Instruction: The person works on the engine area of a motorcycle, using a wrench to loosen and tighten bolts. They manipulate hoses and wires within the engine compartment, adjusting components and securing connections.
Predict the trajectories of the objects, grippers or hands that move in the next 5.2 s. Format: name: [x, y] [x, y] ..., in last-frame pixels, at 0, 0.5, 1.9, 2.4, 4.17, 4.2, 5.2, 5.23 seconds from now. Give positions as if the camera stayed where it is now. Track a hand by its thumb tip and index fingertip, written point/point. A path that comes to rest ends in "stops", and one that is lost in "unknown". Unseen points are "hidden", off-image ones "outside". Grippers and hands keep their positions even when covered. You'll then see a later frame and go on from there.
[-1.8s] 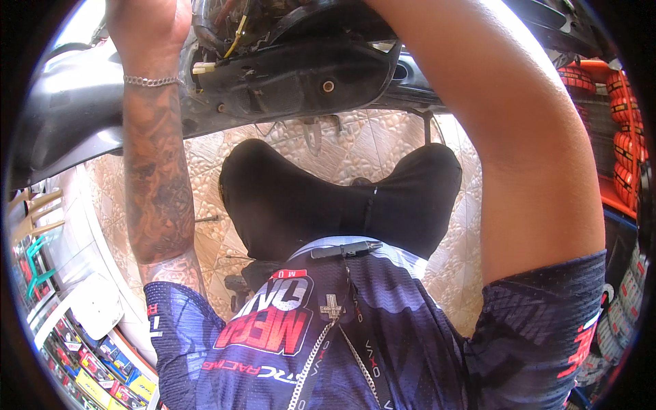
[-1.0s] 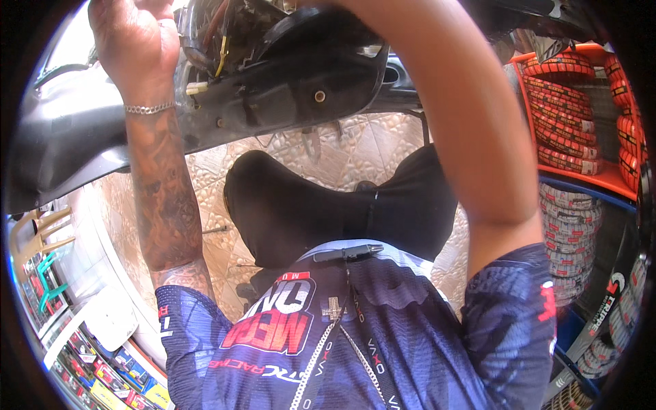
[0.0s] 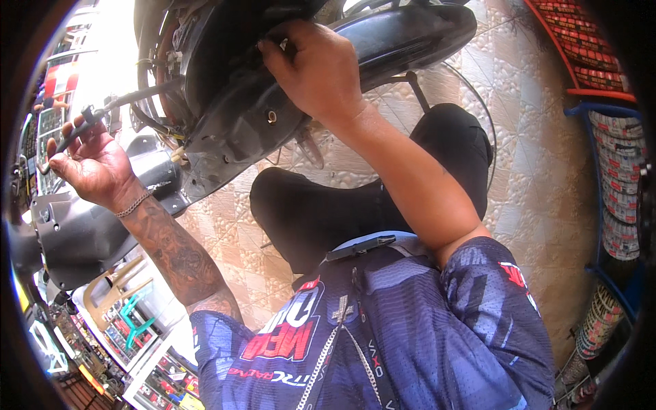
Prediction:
black hose with T-connector: [102, 111] [107, 115] [73, 131] [112, 62] hidden hidden [146, 124] [147, 124]
left hand: [51, 166]/[54, 149] [53, 167]/[56, 147] [69, 137]/[71, 115] [109, 99]/[112, 81] [163, 106]/[157, 105] [161, 106]/[157, 105] [142, 113]/[143, 109] [141, 114]/[142, 110]
right hand: [264, 49]/[276, 38] [270, 51]/[277, 38] [85, 130]/[84, 115] [114, 66]/[125, 42] [182, 62]/[189, 55] [171, 62]/[179, 59] [284, 48]/[295, 31] [274, 50]/[286, 32]

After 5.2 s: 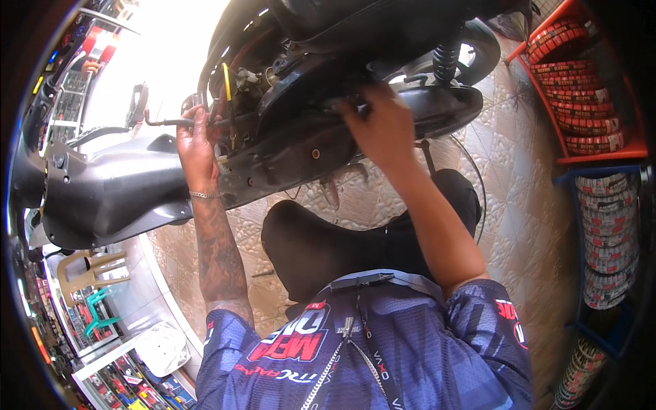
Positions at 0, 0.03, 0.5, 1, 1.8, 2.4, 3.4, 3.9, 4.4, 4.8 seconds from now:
black hose with T-connector: [200, 123] [201, 123] [194, 119] [207, 117] [205, 105] hidden [209, 106] stops
left hand: [200, 111]/[200, 108] [199, 111]/[200, 109] [198, 108]/[200, 105] [217, 102]/[220, 104] [227, 101]/[231, 97] [235, 99]/[238, 93] [227, 101]/[229, 96] stops
right hand: [346, 103]/[356, 92] [337, 102]/[349, 90] [331, 87]/[345, 77] [354, 78]/[372, 72] [366, 75]/[372, 67] [373, 63]/[390, 67] [371, 60]/[367, 61] [375, 59]/[371, 62] [366, 68]/[370, 75] [363, 65]/[361, 73]

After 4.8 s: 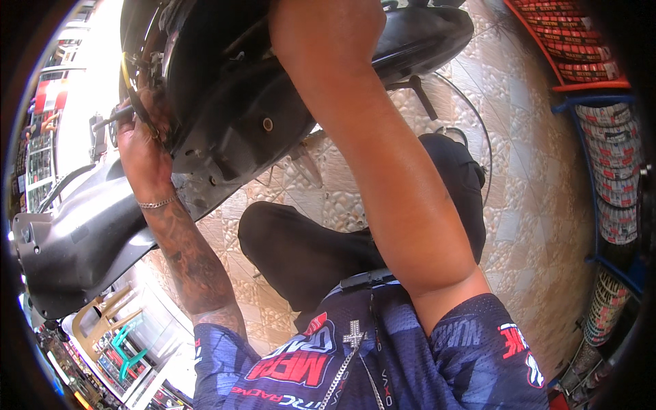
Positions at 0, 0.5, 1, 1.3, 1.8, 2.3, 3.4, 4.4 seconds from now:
black hose with T-connector: [125, 113] [123, 113] [118, 117] [118, 120] [136, 123] [156, 127] [166, 107] [203, 133]
yellow hose: [125, 73] [125, 73] [125, 73] [125, 73] [111, 82] [134, 74] [129, 72] [169, 64]
left hand: [144, 95]/[148, 92] [147, 96]/[149, 93] [151, 101]/[146, 91] [147, 113]/[150, 99] [153, 120]/[162, 108] [129, 123]/[152, 99] [217, 127]/[194, 117] [236, 149]/[222, 176]
right hand: outside/[300, 2] outside [150, 122]/[152, 115] [134, 108]/[133, 105] [145, 112]/[143, 101] [155, 116]/[138, 106] [252, 141]/[220, 138] [256, 137]/[248, 135]

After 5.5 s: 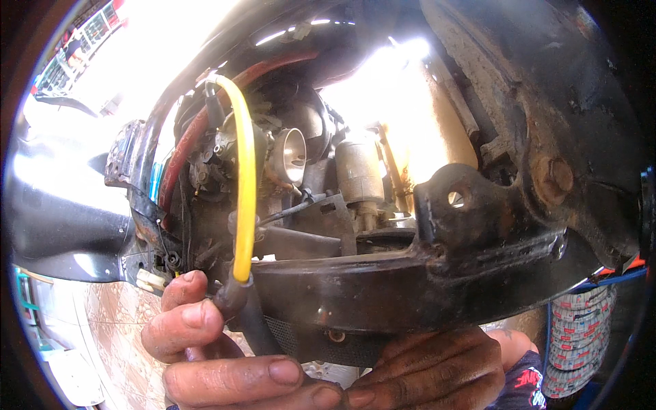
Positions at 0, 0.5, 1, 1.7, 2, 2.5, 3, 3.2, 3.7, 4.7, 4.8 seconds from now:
black hose with T-connector: [244, 302] [240, 298] [216, 313] [147, 286] [144, 282] [172, 294] [204, 295] [212, 300] [208, 303] [193, 294] [190, 280]
long curled black rubber hose: hidden hidden hidden [403, 322] [402, 327] [482, 328] [468, 383] outside outside [460, 373] [436, 363]
yellow hose: [246, 169] [239, 166] [205, 141] [190, 152] [184, 157] [176, 163] [203, 141] [203, 143] [198, 144] [194, 139] [186, 145]
left hand: [331, 360]/[312, 402] [328, 369]/[314, 387] [244, 342]/[221, 329] [159, 282]/[151, 261] [159, 272]/[146, 254] [185, 278]/[181, 263] [240, 293]/[212, 281] [242, 289]/[215, 278] [226, 289]/[212, 278] [220, 282]/[200, 265] [211, 277]/[193, 259]
right hand: outside outside [476, 369]/[488, 362] [438, 314]/[442, 308] [435, 317]/[439, 311] [528, 329]/[527, 322] unknown

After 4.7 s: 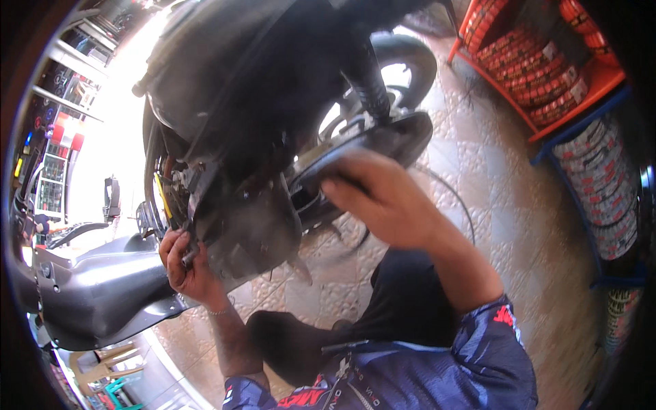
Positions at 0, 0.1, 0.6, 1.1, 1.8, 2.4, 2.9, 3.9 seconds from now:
black hose with T-connector: [189, 251] [185, 246] [176, 243] [180, 247] [186, 247] [188, 243] [193, 244] [195, 239]
long curled black rubber hose: [357, 247] [334, 244] [313, 244] [316, 240] [305, 240] [308, 235] [303, 224] [300, 223]
left hand: [199, 243]/[185, 237] [194, 242]/[182, 236] [183, 240]/[175, 232] [190, 241]/[178, 233] [195, 239]/[180, 231] [200, 236]/[184, 230] stops
right hand: [327, 198]/[326, 186] [315, 176]/[318, 164] [294, 141]/[299, 139] [287, 142]/[294, 141] [278, 146]/[288, 140] [273, 143]/[285, 131] [281, 144]/[293, 137] [273, 147]/[288, 127]

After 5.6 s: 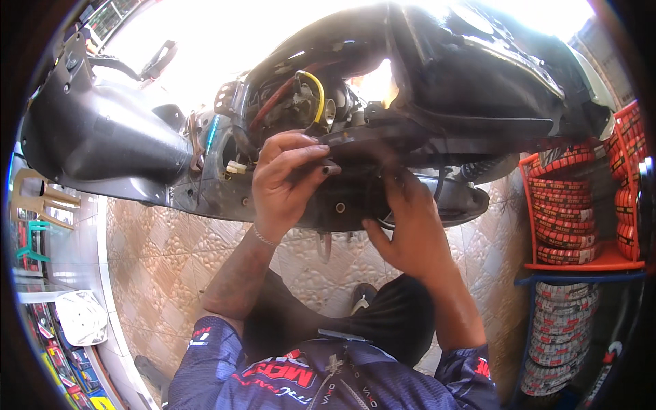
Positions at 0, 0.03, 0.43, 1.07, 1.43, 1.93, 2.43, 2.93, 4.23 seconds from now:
black hose with T-connector: [326, 164] [326, 164] [328, 160] [331, 158] [327, 157] [326, 156] [331, 156] [327, 157] [312, 155]
long curled black rubber hose: [440, 187] [439, 186] [449, 173] [429, 184] [437, 182] [438, 181] [355, 97] [355, 96] [406, 58]
left hand: [325, 167]/[324, 150] [325, 166]/[325, 149] [329, 169]/[322, 148] [329, 167]/[324, 147] [326, 167]/[322, 147] [326, 166]/[324, 145] [329, 165]/[323, 145] [328, 168]/[322, 146] [334, 196]/[328, 181]
right hand: [379, 216]/[392, 170] [379, 216]/[391, 170] [396, 185]/[389, 160] [389, 94]/[372, 79] [392, 96]/[380, 96] [389, 108]/[381, 103] [337, 36]/[343, 21] [355, 45]/[348, 25] [382, 52]/[371, 37]

